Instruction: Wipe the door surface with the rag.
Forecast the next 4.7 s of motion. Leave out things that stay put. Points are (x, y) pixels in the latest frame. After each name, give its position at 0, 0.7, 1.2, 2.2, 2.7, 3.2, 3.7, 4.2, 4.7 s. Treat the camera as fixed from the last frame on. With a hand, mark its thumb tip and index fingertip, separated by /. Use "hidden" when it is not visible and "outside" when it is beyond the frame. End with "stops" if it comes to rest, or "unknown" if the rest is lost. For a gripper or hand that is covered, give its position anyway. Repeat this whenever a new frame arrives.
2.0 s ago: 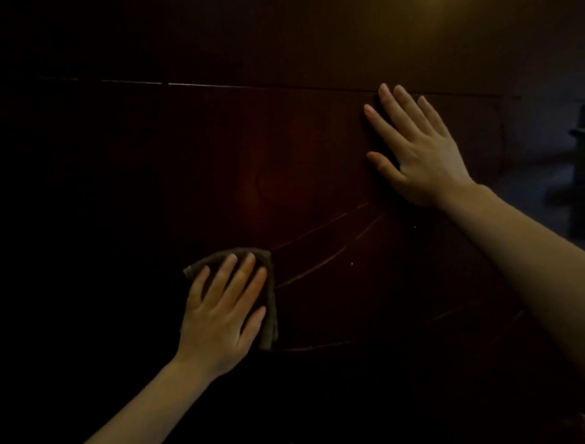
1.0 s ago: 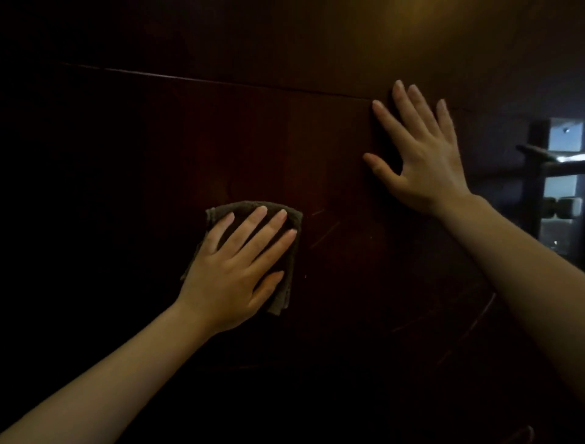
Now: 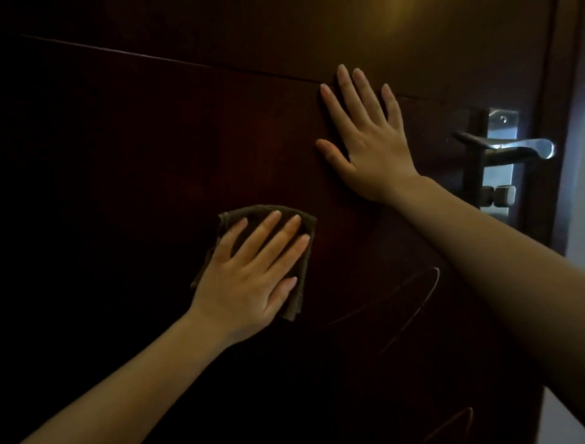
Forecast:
folded brown rag: (261, 255) (324, 227) (384, 231) (402, 293) (375, 320) (343, 334) (304, 341) (269, 356) (229, 354)
left hand: (291, 273)/(300, 232) (355, 242)/(359, 204) (412, 248)/(420, 211) (428, 311)/(434, 274) (394, 337)/(406, 298) (361, 351)/(378, 310) (320, 356)/(340, 317) (291, 370)/(308, 329) (254, 364)/(266, 321)
right hand: (318, 137)/(326, 83) (388, 148)/(388, 99) (409, 149)/(409, 96) (406, 149)/(407, 99) (406, 150)/(413, 103) (407, 147)/(416, 100) (406, 149)/(415, 100) (408, 147)/(417, 101) (400, 148)/(403, 102)

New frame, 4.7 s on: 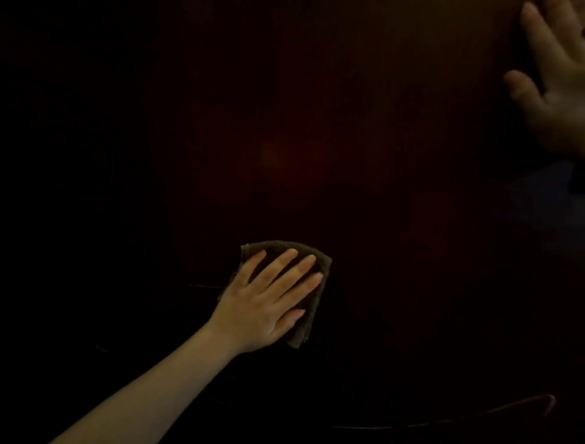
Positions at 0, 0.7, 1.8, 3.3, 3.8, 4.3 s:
folded brown rag: (279, 288) (251, 236) (252, 278) (213, 291) (210, 272) (192, 317)
left hand: (301, 301)/(315, 264) (284, 240)/(271, 203) (284, 289)/(288, 250) (245, 306)/(254, 264) (242, 280)/(235, 240) (218, 318)/(213, 288)
right hand: (494, 72)/(507, 8) (457, 115)/(507, 56) (370, 221)/(397, 171) (391, 241)/(425, 194) (344, 241)/(369, 190) (197, 247)/(204, 198)

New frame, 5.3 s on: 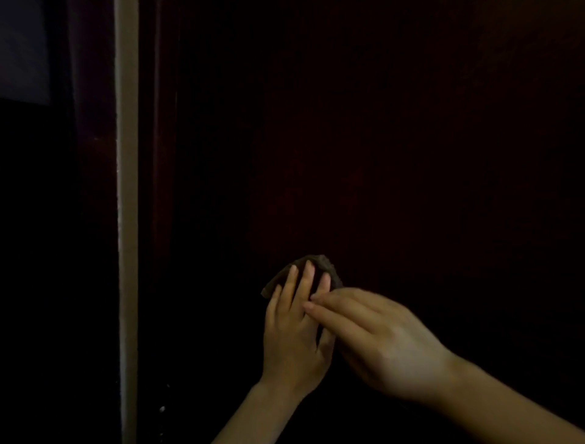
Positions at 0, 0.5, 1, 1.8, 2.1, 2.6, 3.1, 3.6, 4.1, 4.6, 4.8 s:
folded brown rag: (303, 288) (313, 299) (310, 277) (278, 345) (284, 320) (312, 309) (282, 334) (295, 297) (225, 286) (261, 286) (233, 319)
left hand: (333, 311)/(321, 268) (247, 241)/(241, 204) (244, 243)/(231, 210) (246, 241)/(237, 209) (245, 241)/(236, 209) (243, 243)/(229, 210) (252, 250)/(233, 219) (214, 229)/(218, 196) (200, 202)/(201, 166) (211, 208)/(199, 167) (213, 208)/(198, 168)
right hand: (324, 318)/(305, 287) (282, 329)/(281, 284) (282, 297)/(281, 259) (273, 370)/(252, 332) (270, 343)/(258, 304) (300, 336)/(290, 292) (260, 358)/(255, 326) (273, 305)/(282, 267) (209, 303)/(205, 265) (242, 298)/(246, 259) (218, 342)/(210, 303)

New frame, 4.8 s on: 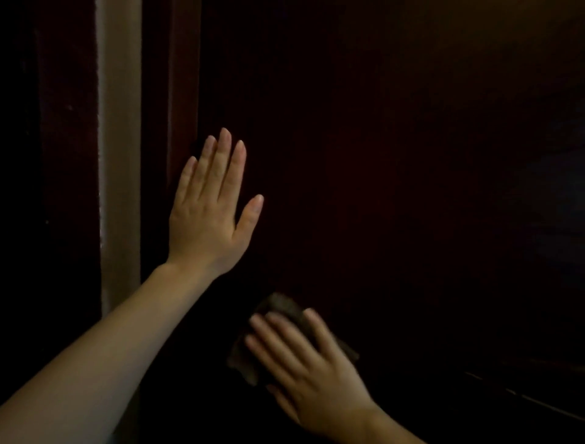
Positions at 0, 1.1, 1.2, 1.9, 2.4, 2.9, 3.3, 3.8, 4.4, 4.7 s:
folded brown rag: (287, 345) (520, 355) (526, 357) (562, 368) (551, 392) outside outside outside outside outside
left hand: (257, 190)/(232, 137) (370, 304)/(338, 265) (391, 309)/(350, 274) (423, 357)/(416, 312) (447, 362)/(432, 314) outside outside outside outside outside
right hand: (272, 382)/(252, 329) (480, 370)/(501, 315) (488, 365)/(518, 312) (515, 376)/(534, 322) (502, 406)/(515, 353) outside outside outside outside outside

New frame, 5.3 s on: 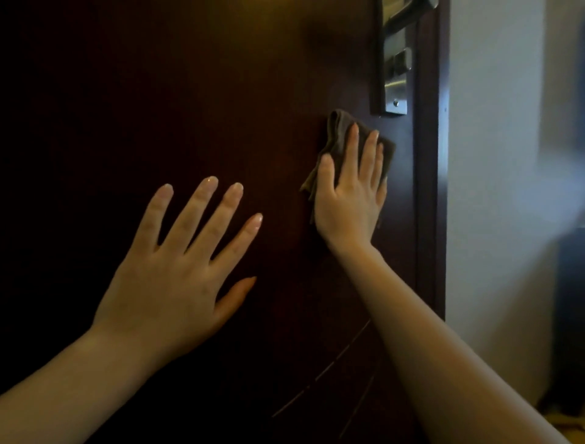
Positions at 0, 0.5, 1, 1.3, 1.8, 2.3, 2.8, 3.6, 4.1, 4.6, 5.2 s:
folded brown rag: (352, 165) (352, 271) (375, 300) (385, 314) (366, 326) (345, 361) (313, 384) (333, 411) outside outside outside
left hand: (248, 275)/(247, 210) (254, 329)/(266, 272) (258, 338)/(267, 276) (259, 336)/(268, 277) (260, 338)/(269, 278) (256, 348)/(269, 288) (215, 415)/(237, 352) outside/(153, 414) outside/(148, 416) outside/(130, 435) outside
right hand: (326, 155)/(357, 124) (325, 266)/(363, 236) (359, 284)/(391, 276) (371, 296)/(400, 282) (350, 317)/(383, 296) (327, 341)/(364, 325) (293, 360)/(339, 349) (312, 403)/(352, 376) outside outside outside

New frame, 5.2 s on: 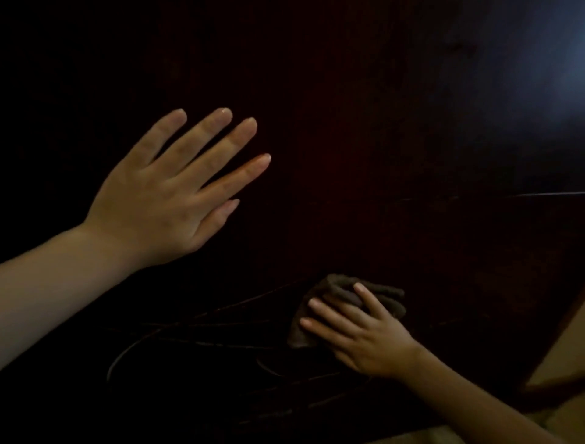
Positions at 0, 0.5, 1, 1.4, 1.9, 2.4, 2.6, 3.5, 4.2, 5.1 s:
folded brown rag: (344, 311) (297, 296) (271, 276) (231, 322) (163, 337) (113, 307) (134, 341) (183, 322) (249, 326) (328, 339)
left hand: (234, 189)/(261, 141) (220, 224)/(244, 179) (123, 229)/(129, 176) (72, 219)/(78, 164) (24, 216)/(21, 155) (24, 210)/(21, 152) (36, 222)/(24, 162) (90, 263)/(48, 198) (183, 273)/(164, 214) (264, 282)/(278, 243)
right hand: (325, 336)/(301, 309) (276, 321)/(254, 288) (240, 301)/(230, 256) (223, 345)/(182, 319) (158, 371)/(107, 348) (96, 347)/(43, 313) (130, 374)/(77, 350) (167, 354)/(131, 322) (227, 359)/(201, 324) (306, 348)/(301, 313)

